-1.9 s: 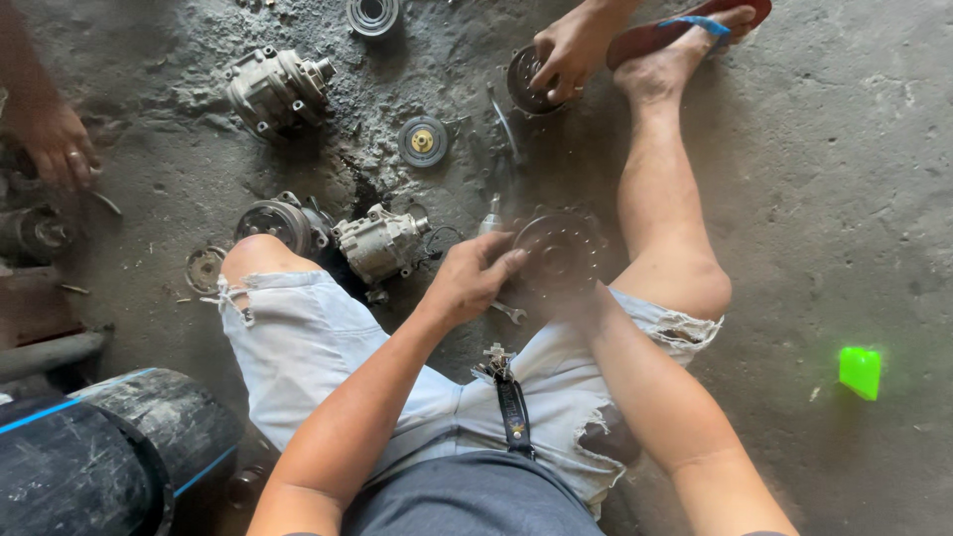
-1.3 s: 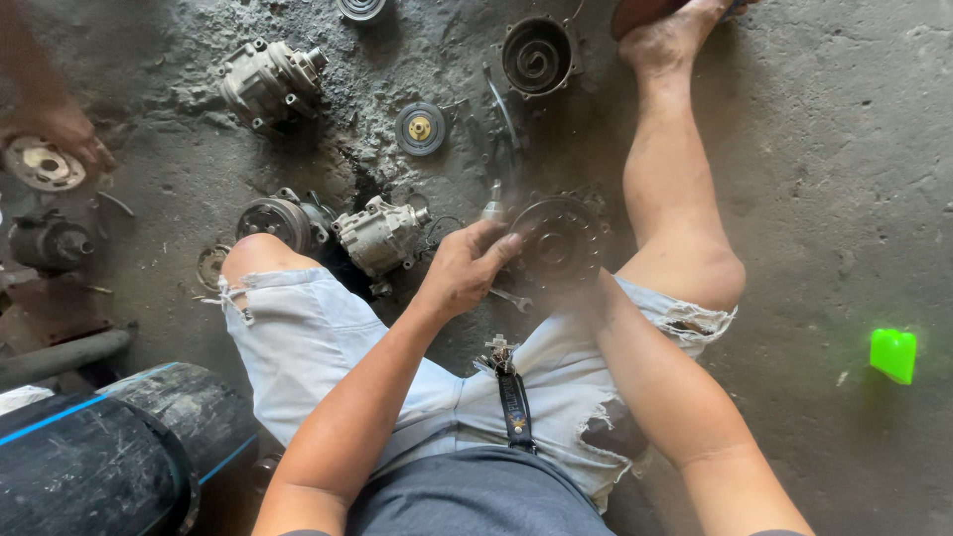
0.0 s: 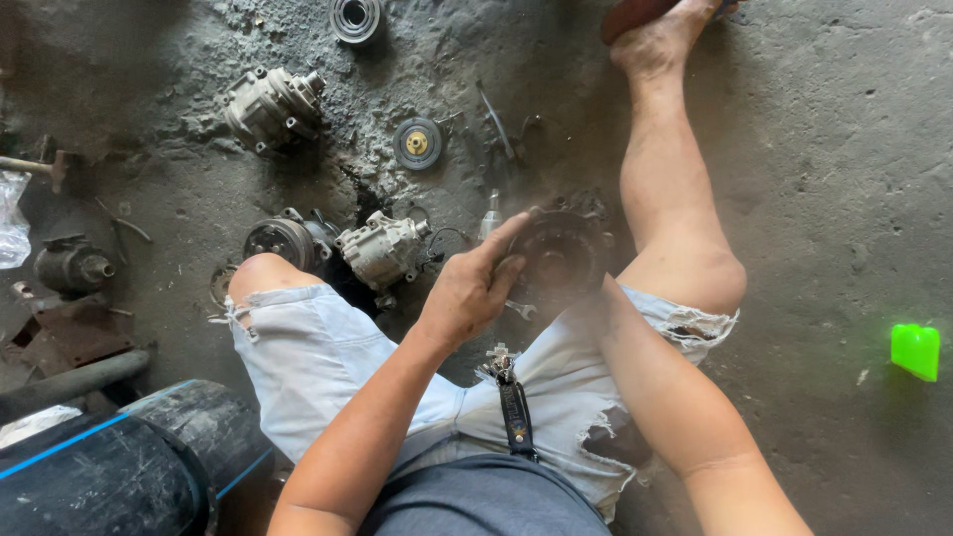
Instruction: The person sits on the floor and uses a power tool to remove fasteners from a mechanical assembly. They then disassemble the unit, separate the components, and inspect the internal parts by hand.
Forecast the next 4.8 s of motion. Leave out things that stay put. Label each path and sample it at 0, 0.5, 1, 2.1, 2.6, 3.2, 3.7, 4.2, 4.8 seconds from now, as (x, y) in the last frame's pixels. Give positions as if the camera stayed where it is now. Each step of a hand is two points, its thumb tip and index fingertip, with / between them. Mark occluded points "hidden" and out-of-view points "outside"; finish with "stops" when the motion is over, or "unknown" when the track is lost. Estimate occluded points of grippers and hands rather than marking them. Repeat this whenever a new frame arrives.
compressor front housing with shaft: (560, 258) (491, 250) (481, 261) (474, 289) (470, 295) (474, 294) (489, 293) (474, 284) (470, 281)
left hand: (519, 264)/(522, 210) (450, 212)/(505, 209) (438, 216)/(498, 209) (435, 235)/(493, 234) (436, 237)/(493, 237) (439, 239)/(495, 234) (451, 243)/(506, 241) (433, 236)/(491, 235) (424, 238)/(484, 233)
right hand: (549, 204)/(526, 215) (579, 203)/(563, 240) (566, 210)/(561, 215) (515, 316)/(517, 290) (500, 328)/(496, 304) (506, 318)/(510, 299) (525, 311)/(538, 297) (594, 281)/(555, 271) (595, 266)/(534, 249)

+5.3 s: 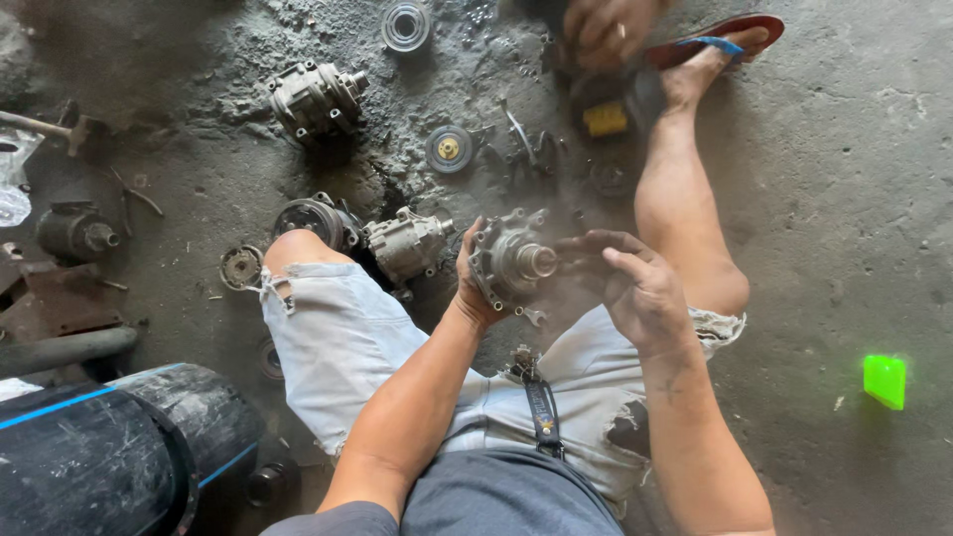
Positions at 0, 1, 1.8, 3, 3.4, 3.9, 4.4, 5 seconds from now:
left hand: (475, 217)/(526, 213) (479, 214)/(535, 211) (479, 217)/(527, 212) (481, 217)/(536, 217) (484, 218)/(535, 215) (485, 219)/(534, 219) (488, 218)/(545, 222) (482, 218)/(526, 216)
right hand: (611, 254)/(592, 236) (587, 259)/(580, 253) (574, 262)/(567, 249) (577, 273)/(569, 254) (580, 270)/(575, 257) (562, 277)/(556, 260) (586, 263)/(582, 249) (574, 279)/(561, 250)

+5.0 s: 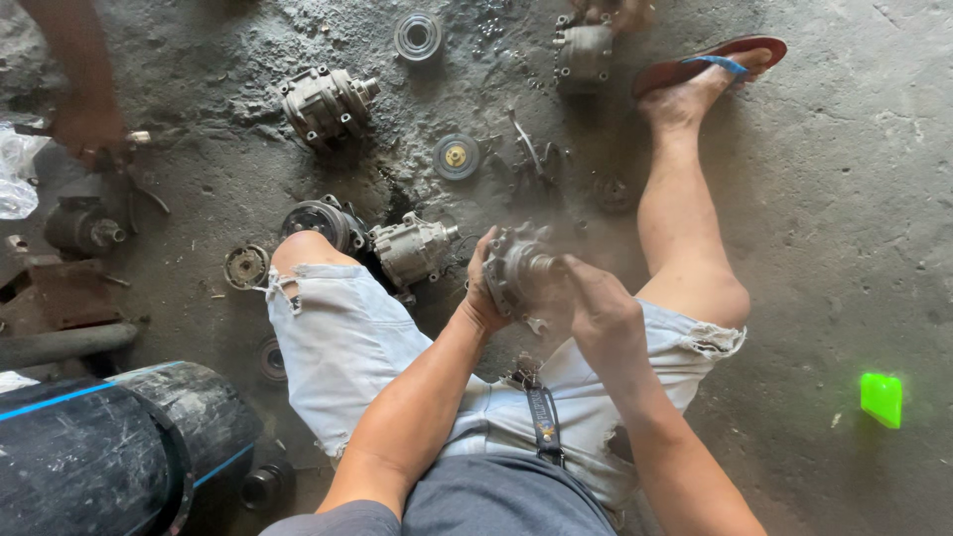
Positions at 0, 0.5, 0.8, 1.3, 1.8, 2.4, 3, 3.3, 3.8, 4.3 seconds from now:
compressor front housing with shaft: (521, 271) (523, 270) (520, 270) (518, 269) (521, 271) (512, 270) (517, 271) (520, 272) (800, 212) (775, 267)
left hand: (490, 224)/(534, 224) (491, 223)/(539, 224) (486, 223)/(532, 221) (483, 223)/(533, 222) (488, 224)/(537, 227) (483, 224)/(543, 227) (484, 227)/(532, 226) (494, 218)/(547, 226) (511, 225)/(510, 228) (485, 219)/(483, 221)
right hand: (581, 286)/(569, 257) (573, 278)/(572, 265) (559, 277)/(561, 263) (557, 279)/(553, 258) (559, 271)/(567, 265) (552, 282)/(554, 258) (549, 280)/(552, 260) (568, 272)/(564, 259) (826, 211)/(834, 209) (812, 242)/(828, 251)

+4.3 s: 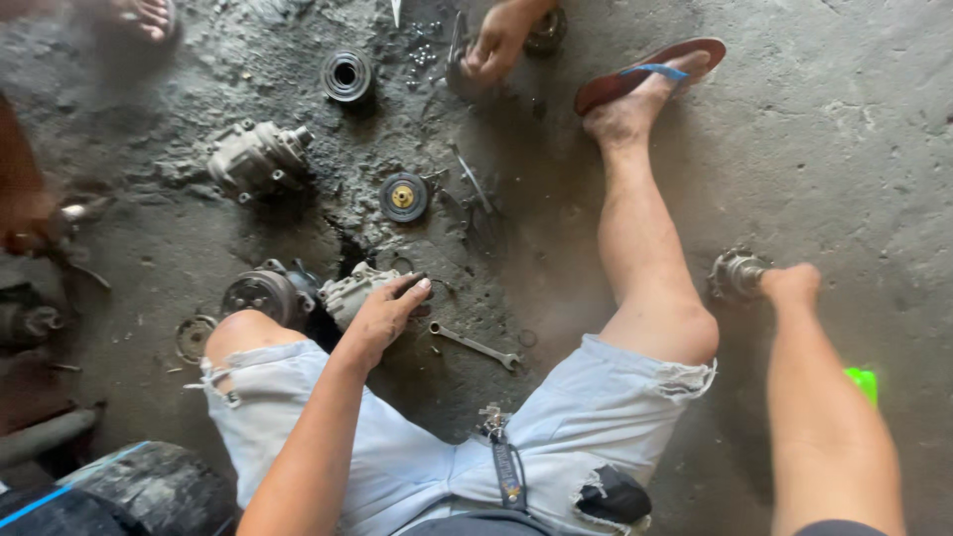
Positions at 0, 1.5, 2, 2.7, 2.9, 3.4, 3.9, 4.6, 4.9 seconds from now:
left hand: (428, 284)/(431, 279) (289, 272)/(302, 288) (319, 335)/(323, 344) (400, 356)/(342, 350) (398, 355)/(341, 351) (388, 377)/(362, 366) (276, 361)/(255, 334) (264, 335)/(232, 278) (265, 335)/(231, 278)
right hand: (770, 258)/(787, 264) (717, 156)/(757, 85) (428, 237)/(447, 197) (317, 225)/(330, 194) (244, 243)/(247, 208) (319, 262)/(318, 219) (364, 278)/(369, 226) (302, 310)/(307, 270) (302, 311)/(304, 272)

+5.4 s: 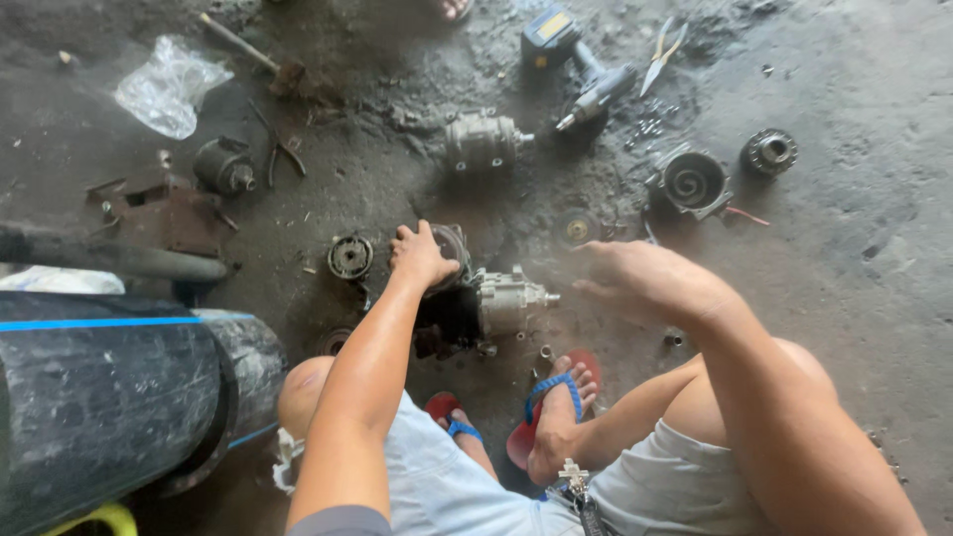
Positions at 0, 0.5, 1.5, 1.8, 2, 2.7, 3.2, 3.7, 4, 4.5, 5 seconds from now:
left hand: (457, 268)/(418, 219) (517, 290)/(499, 252) (502, 306)/(488, 275) (496, 307)/(484, 278) (492, 306)/(483, 278) (486, 305)/(466, 278) (390, 268)/(357, 240) (383, 268)/(346, 222) (387, 270)/(348, 222) (421, 278)/(390, 228) (459, 283)/(432, 228)
right hand: (580, 290)/(571, 259) (538, 280)/(536, 253) (519, 247)/(515, 228) (522, 243)/(518, 227) (522, 248)/(516, 228) (515, 256)/(516, 227) (538, 257)/(534, 224) (539, 254)/(531, 225) (539, 250)/(532, 225) (532, 257)/(531, 223) (481, 261)/(486, 235)

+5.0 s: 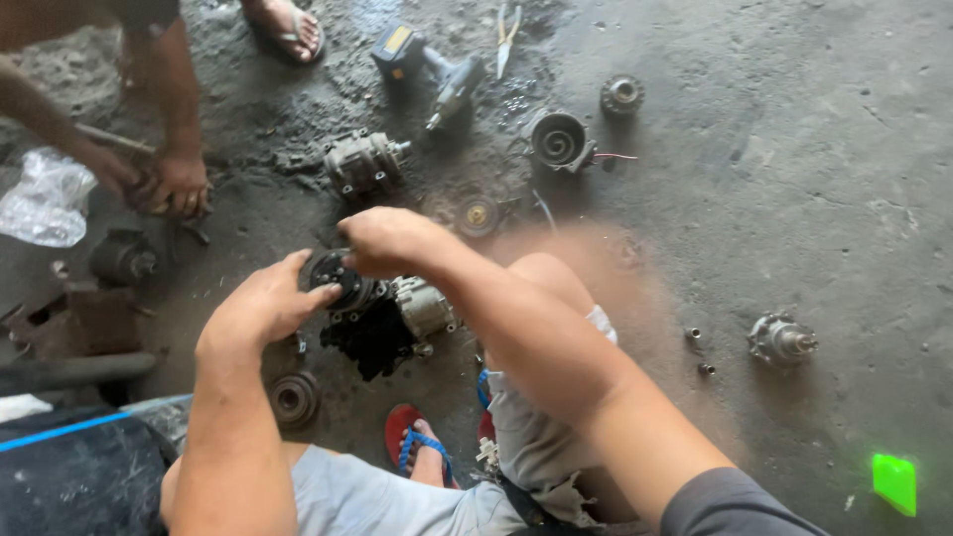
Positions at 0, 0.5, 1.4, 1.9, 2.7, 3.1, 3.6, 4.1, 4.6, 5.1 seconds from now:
left hand: (336, 292)/(303, 251) (337, 299)/(302, 260) (335, 300)/(301, 262) (337, 300)/(300, 261) (338, 299)/(302, 262) (337, 299)/(301, 261) (338, 296)/(312, 266) (341, 290)/(309, 259) (344, 293)/(311, 256) (373, 307)/(312, 248)
right hand: (350, 265)/(352, 241) (356, 262)/(361, 240) (371, 256)/(375, 237) (377, 256)/(378, 236) (376, 256)/(380, 236) (374, 254)/(379, 235) (383, 247)/(379, 219) (393, 247)/(388, 219) (396, 254)/(389, 221) (414, 251)/(409, 221)

